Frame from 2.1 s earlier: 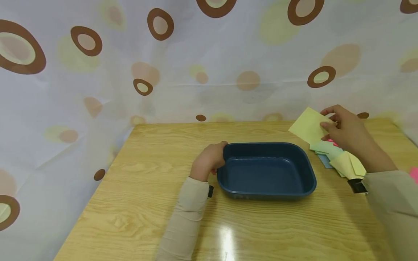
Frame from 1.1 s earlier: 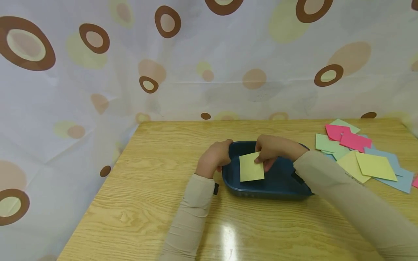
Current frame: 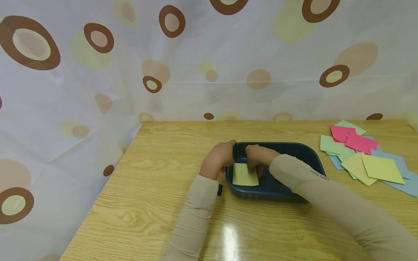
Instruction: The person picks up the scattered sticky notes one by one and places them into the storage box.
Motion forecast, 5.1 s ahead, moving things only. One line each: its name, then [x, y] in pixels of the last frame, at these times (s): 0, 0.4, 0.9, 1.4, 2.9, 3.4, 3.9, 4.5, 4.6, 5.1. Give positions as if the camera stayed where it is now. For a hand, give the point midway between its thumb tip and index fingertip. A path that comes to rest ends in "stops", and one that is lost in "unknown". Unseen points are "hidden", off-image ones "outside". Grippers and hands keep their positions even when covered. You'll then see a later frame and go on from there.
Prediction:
yellow sticky note: [383, 168] [383, 168] [383, 168] [383, 168] hidden hidden [372, 161] [318, 138] [309, 138] [268, 147]
right hand: [252, 161] [254, 161] [254, 159] [277, 136] unknown

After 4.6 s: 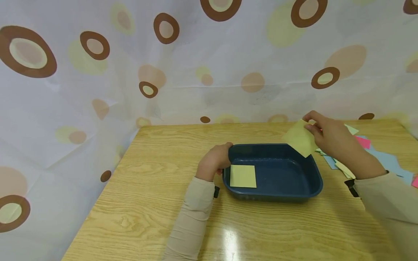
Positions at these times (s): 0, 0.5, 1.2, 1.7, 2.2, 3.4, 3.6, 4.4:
yellow sticky note: [301, 138] [262, 148] [246, 168] [242, 174] stops
right hand: [305, 125] [268, 145] [252, 161] [248, 167] [249, 168] [250, 165] [250, 165] [251, 154]

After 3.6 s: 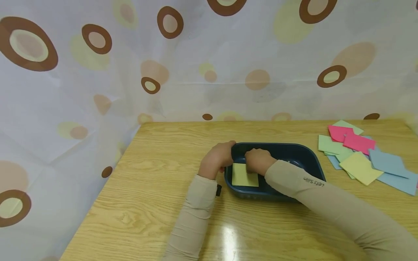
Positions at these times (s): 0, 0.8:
right hand: [252, 163] [254, 153]

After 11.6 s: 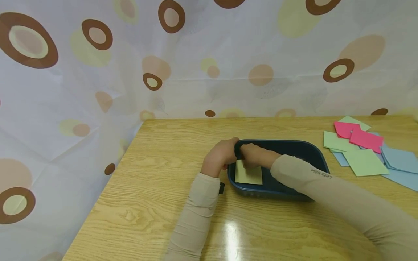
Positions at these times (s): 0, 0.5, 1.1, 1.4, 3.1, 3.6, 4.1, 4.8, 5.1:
light green sticky note: [366, 162] [366, 162] [366, 162] [366, 162] hidden hidden [359, 162] [328, 133] [296, 138]
right hand: [247, 159] [246, 158] [247, 158] [251, 148] unknown

